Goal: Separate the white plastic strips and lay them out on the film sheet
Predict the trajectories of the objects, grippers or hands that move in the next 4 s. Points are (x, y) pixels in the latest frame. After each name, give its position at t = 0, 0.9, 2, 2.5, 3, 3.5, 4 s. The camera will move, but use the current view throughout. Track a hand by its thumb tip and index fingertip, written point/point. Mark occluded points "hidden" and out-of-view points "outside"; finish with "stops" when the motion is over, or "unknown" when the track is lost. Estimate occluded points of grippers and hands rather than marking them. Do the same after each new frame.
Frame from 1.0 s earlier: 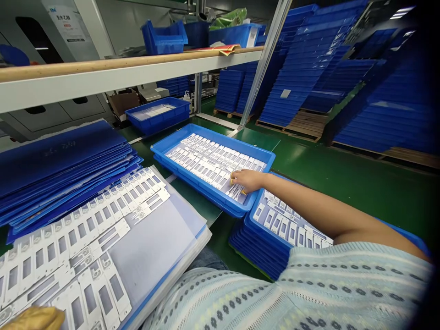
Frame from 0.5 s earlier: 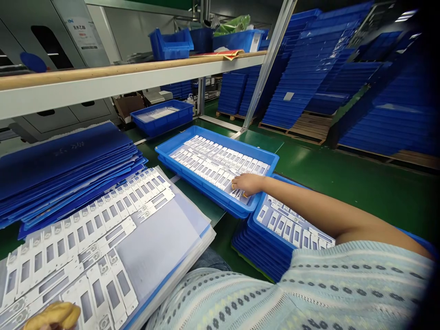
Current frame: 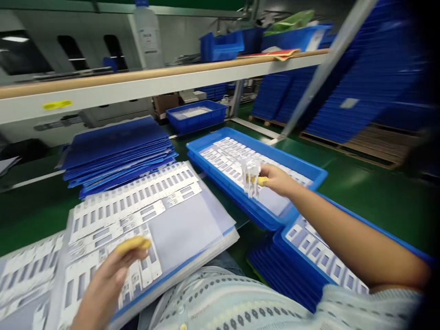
bunch of white plastic strips: (251, 177) (141, 256) (138, 262) (129, 266) (126, 276) (129, 274) (107, 277)
left hand: (121, 260)/(134, 241) (139, 247)/(144, 232) (137, 257)/(145, 233) (129, 264)/(132, 231) (133, 273)/(140, 245) (130, 266)/(130, 235) (105, 270)/(95, 246)
right hand: (252, 184)/(249, 179) (152, 240)/(144, 246) (172, 286)/(164, 260) (171, 283)/(153, 267) (172, 288)/(152, 274) (173, 277)/(159, 263) (171, 270)/(163, 260)

